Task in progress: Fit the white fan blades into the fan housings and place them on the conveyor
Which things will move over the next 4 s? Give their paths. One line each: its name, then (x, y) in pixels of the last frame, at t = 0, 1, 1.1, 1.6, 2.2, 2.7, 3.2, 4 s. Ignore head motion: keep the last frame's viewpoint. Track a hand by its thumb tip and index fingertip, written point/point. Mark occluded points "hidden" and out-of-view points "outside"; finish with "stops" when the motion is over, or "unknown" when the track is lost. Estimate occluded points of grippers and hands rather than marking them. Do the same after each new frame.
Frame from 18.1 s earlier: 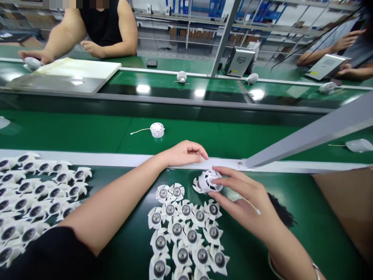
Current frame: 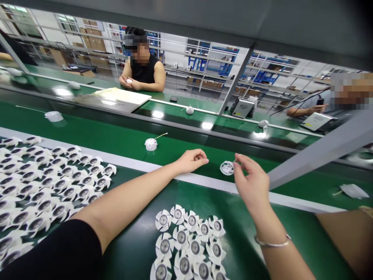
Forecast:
white fan housing with wire: (227, 167) (224, 218) (224, 220) (230, 209) (225, 204) (219, 207) (222, 195) (203, 163)
left hand: (209, 161)/(205, 161) (208, 160)/(204, 160) (208, 161)/(204, 160) (208, 162)/(205, 162) (209, 161)/(205, 162) (210, 162)/(206, 162) (209, 159)/(204, 161) (204, 151)/(201, 155)
right hand: (236, 164)/(234, 157) (227, 230)/(214, 210) (229, 234)/(214, 214) (235, 222)/(232, 211) (234, 219)/(227, 213) (229, 221)/(220, 218) (231, 211)/(227, 211) (231, 218)/(220, 212)

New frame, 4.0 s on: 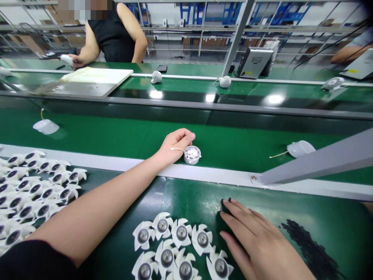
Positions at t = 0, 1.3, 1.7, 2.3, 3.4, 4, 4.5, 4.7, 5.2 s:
white fan housing with wire: (192, 154) (4, 171) stops
white fan housing with wire: (301, 149) (301, 149) (301, 149) (301, 149) (251, 258) (202, 265) (215, 256) (217, 245) (220, 234)
left hand: (195, 135)/(192, 141) (210, 150)/(206, 152) (210, 151)/(206, 152) (212, 167)/(211, 157) (268, 223)/(297, 252) (203, 247)/(199, 276) (211, 232)/(204, 260) (200, 218)/(202, 233) (212, 236)/(211, 227)

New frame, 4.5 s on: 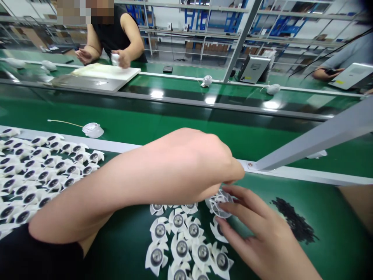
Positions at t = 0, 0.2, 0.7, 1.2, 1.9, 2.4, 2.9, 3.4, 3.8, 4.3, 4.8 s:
white fan housing with wire: (221, 204) (222, 202) (223, 201) (229, 186) (194, 131) (165, 132) (124, 133) stops
white fan housing with wire: (318, 154) (318, 154) (318, 154) (318, 154) (318, 154) (318, 154) (318, 154) (263, 138) (271, 166) (247, 221) (235, 232)
left hand: (222, 176)/(218, 190) (211, 176)/(213, 186) (216, 202)/(215, 196) (216, 172)/(211, 174) (186, 111)/(184, 114) (210, 138)/(210, 130) (216, 158)/(217, 146) (214, 142)/(217, 143) (241, 155)/(247, 157) (268, 198)/(278, 212) (232, 194)/(239, 205)
right hand: (226, 214)/(220, 206) (227, 212)/(219, 206) (226, 207)/(216, 204) (232, 199)/(241, 191) (231, 198)/(228, 189) (229, 201)/(224, 192) (226, 205)/(221, 196) (231, 199)/(226, 192) (231, 197)/(235, 178) (237, 229)/(229, 221) (234, 242)/(223, 237)

